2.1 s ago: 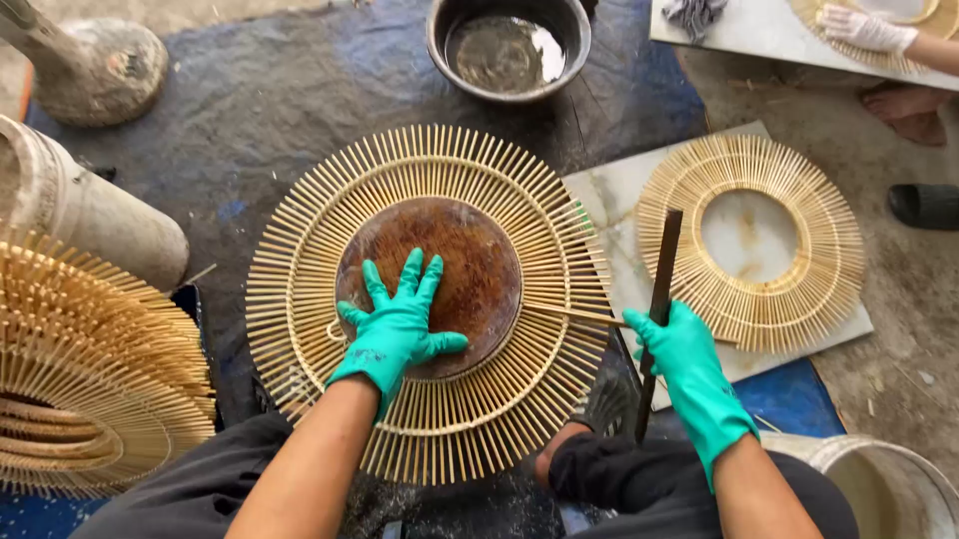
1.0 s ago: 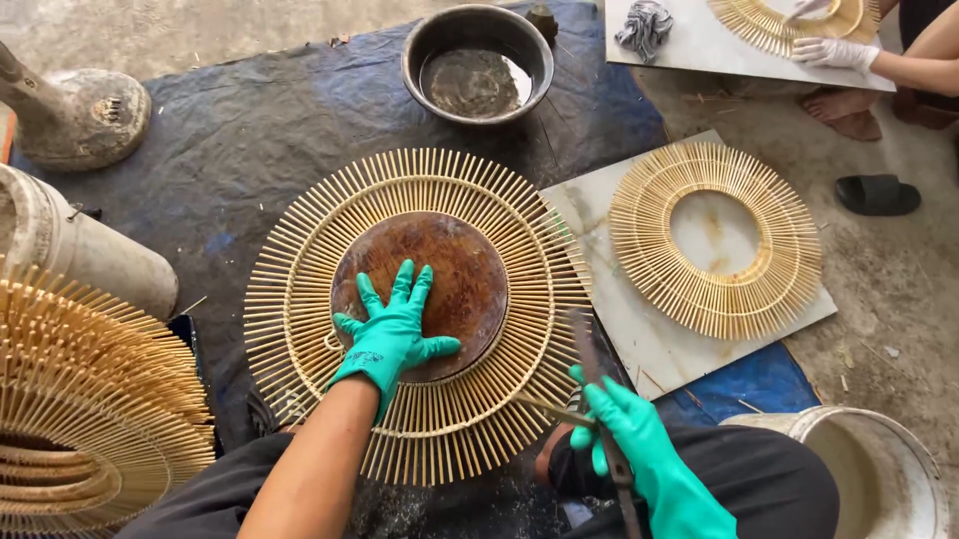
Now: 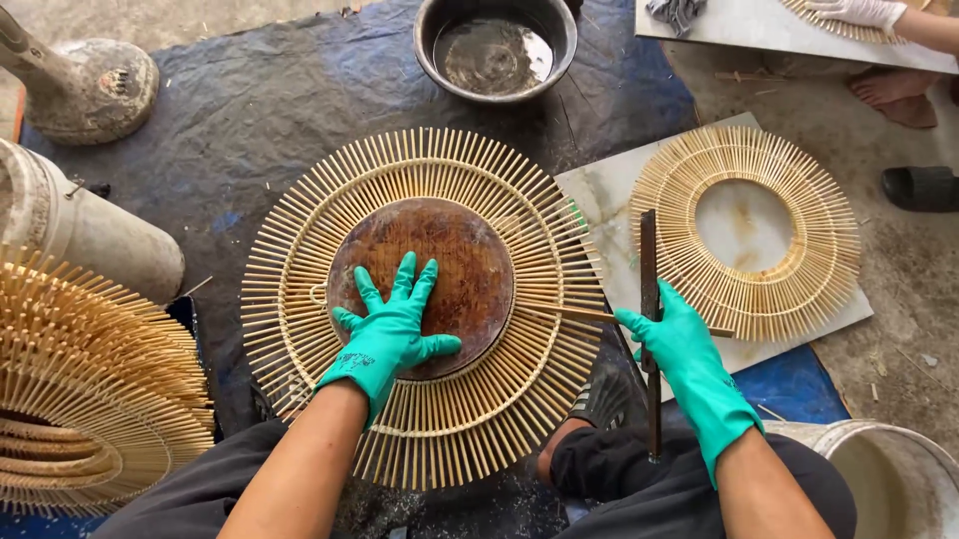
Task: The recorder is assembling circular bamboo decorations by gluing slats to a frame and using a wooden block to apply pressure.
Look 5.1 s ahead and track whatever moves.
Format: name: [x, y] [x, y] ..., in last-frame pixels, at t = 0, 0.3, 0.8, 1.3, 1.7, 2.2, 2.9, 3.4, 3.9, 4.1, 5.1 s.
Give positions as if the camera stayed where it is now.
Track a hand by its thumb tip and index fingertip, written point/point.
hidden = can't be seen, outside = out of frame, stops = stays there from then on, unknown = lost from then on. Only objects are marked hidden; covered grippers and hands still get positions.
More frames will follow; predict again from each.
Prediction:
long dark metal file: [650, 329] [661, 307] [652, 314] [648, 303] [649, 307] [647, 304] [644, 308] [761, 394] [684, 412] [702, 395] [704, 373]
thin bamboo stick: [623, 319] [634, 300] [626, 306] [625, 295] [625, 299] [625, 293] [620, 297] [579, 297] [546, 360] [529, 373] [530, 350]
right hand: [618, 314]/[652, 277] [628, 291]/[647, 291] [621, 299]/[635, 305] [621, 286]/[632, 296] [620, 290]/[631, 297] [616, 286]/[628, 296] [612, 292]/[623, 300] [656, 340]/[653, 308] [583, 370]/[575, 349] [580, 367]/[575, 354] [600, 338]/[591, 330]

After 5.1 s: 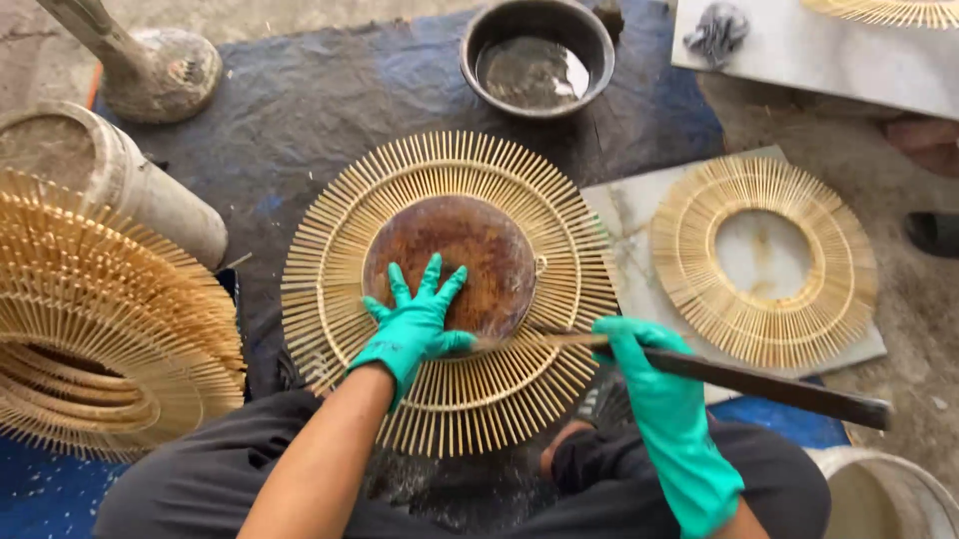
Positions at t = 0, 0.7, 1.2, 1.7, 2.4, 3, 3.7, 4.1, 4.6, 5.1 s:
long dark metal file: [712, 373] [724, 281] [666, 305] [677, 305] [671, 306] [659, 300] [657, 298] [655, 297] [627, 396] [617, 404]
thin bamboo stick: [547, 340] [663, 296] [635, 314] [643, 315] [641, 313] [634, 310] [634, 302] [633, 301] [592, 359] [582, 408]
left hand: [475, 349]/[463, 272] [459, 349]/[436, 284] [453, 348]/[435, 281] [436, 338]/[425, 278] [439, 328]/[426, 264] [456, 316]/[428, 248] stops
right hand: [614, 333]/[606, 326] [665, 291]/[682, 316] [628, 308]/[653, 328] [640, 308]/[658, 323] [637, 307]/[655, 322] [626, 301]/[644, 316] [625, 296]/[643, 310] [625, 293]/[642, 308] [614, 361]/[598, 354] [614, 376]/[600, 361]

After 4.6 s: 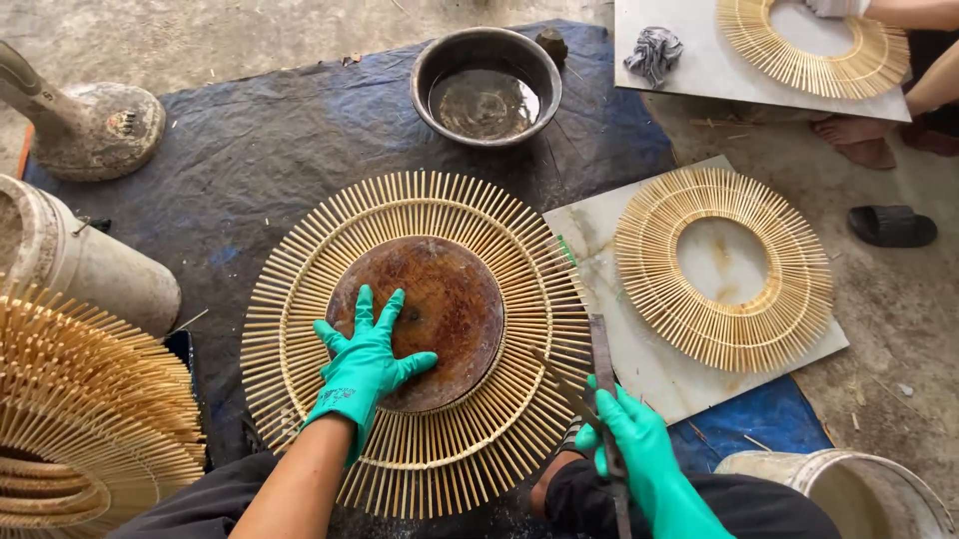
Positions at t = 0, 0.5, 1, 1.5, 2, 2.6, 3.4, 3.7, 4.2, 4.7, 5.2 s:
long dark metal file: [611, 431] [602, 441] [664, 319] [636, 321] [616, 433] [621, 421] [609, 428] [609, 430] [605, 425] [600, 385] [665, 309]
thin bamboo stick: [572, 395] [568, 448] [626, 323] [609, 321] [573, 445] [575, 432] [569, 463] [565, 457] [549, 445] [546, 446] [630, 314]
left hand: [436, 366]/[399, 295] [428, 366]/[395, 295] [435, 363]/[394, 302] [433, 383]/[411, 304] [433, 379]/[409, 300] [429, 377]/[408, 295] [437, 373]/[410, 296] [440, 372]/[412, 297] [436, 373]/[404, 298] [439, 380]/[407, 304] [421, 375]/[381, 314]
right hand: [594, 397]/[578, 388] [596, 411]/[581, 395] [623, 319]/[677, 262] [606, 321]/[646, 269] [607, 400]/[603, 374] [606, 403]/[602, 378] [592, 405]/[587, 381] [586, 408]/[584, 386] [595, 403]/[590, 382] [592, 409]/[604, 367] [627, 309]/[675, 268]

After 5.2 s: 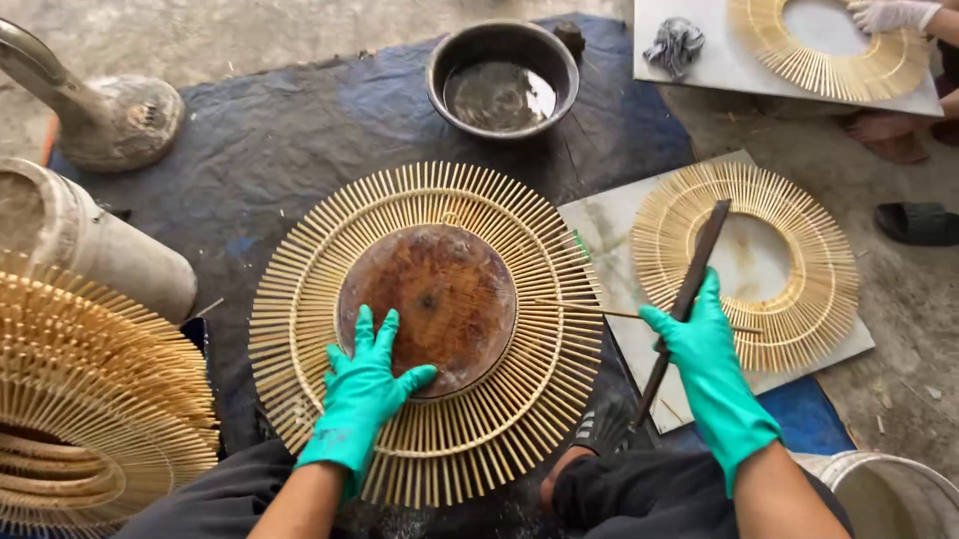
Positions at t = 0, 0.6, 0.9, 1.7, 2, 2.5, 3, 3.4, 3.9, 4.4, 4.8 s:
long dark metal file: [682, 311] [653, 333] [771, 309] [721, 410] [747, 381] [663, 328] [680, 326] [664, 319] [680, 321] [661, 328] [665, 318]
thin bamboo stick: [646, 316] [627, 331] [661, 309] [549, 409] [591, 357] [632, 349] [639, 345] [634, 338] [642, 341] [630, 347] [633, 338]
right hand: [643, 310]/[693, 270] [624, 327]/[662, 284] [700, 310]/[719, 269] [589, 367]/[574, 350] [626, 348]/[611, 331] [632, 343]/[644, 352] [644, 337]/[652, 349] [637, 328]/[646, 340] [646, 333]/[658, 346] [633, 338]/[641, 353] [636, 327]/[645, 342]

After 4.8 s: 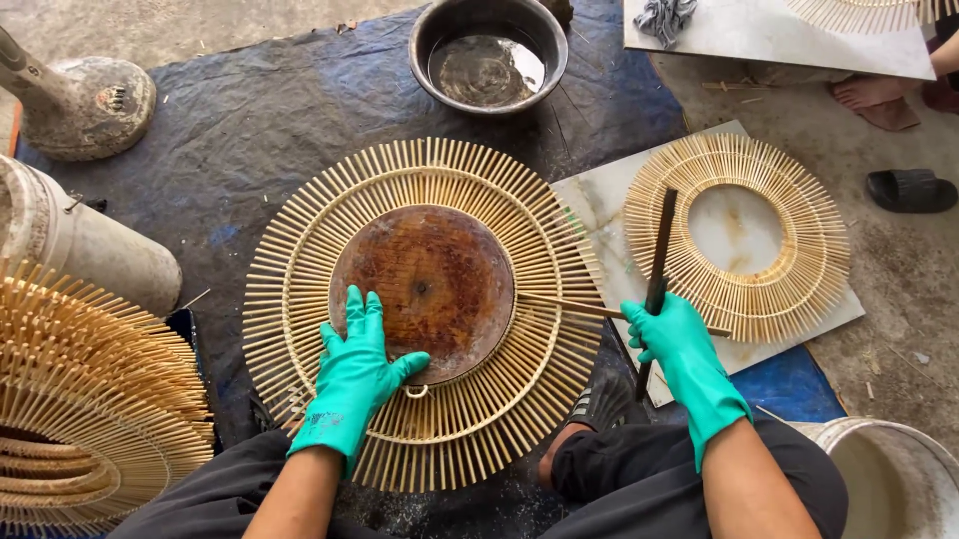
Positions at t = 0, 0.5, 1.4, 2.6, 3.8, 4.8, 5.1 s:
long dark metal file: [655, 293] [659, 297] [666, 329] [654, 300] [665, 353] [654, 296] [652, 304]
thin bamboo stick: [623, 314] [626, 318] [508, 374] [621, 320] [534, 359] [625, 315] [625, 321]
right hand: [627, 303]/[636, 317] [628, 309]/[638, 320] [582, 335]/[577, 333] [625, 309]/[635, 324] [574, 352]/[572, 346] [620, 310]/[637, 326] [621, 313]/[636, 328]

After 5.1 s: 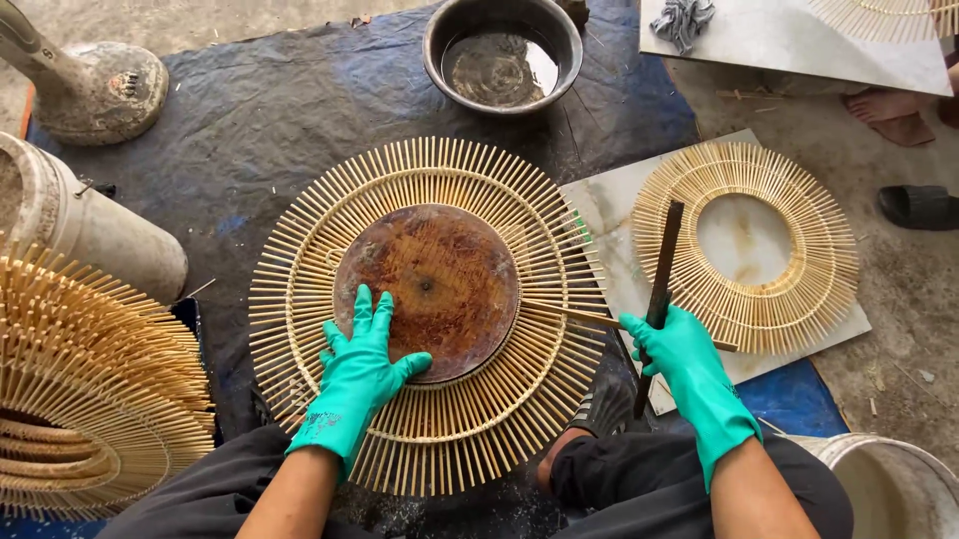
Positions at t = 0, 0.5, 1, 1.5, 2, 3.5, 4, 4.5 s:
long dark metal file: [656, 308] [658, 300] [672, 302] [732, 318] [658, 306] [681, 311] [676, 313] [745, 311]
thin bamboo stick: [628, 325] [630, 316] [641, 320] [605, 335] [628, 321] [647, 328] [640, 332] [621, 319]
right hand: [625, 316]/[639, 332] [631, 308]/[645, 324] [639, 311]/[654, 327] [623, 320]/[617, 313] [625, 314]/[635, 330] [644, 315]/[653, 328] [639, 323]/[648, 340] [640, 311]/[636, 306]

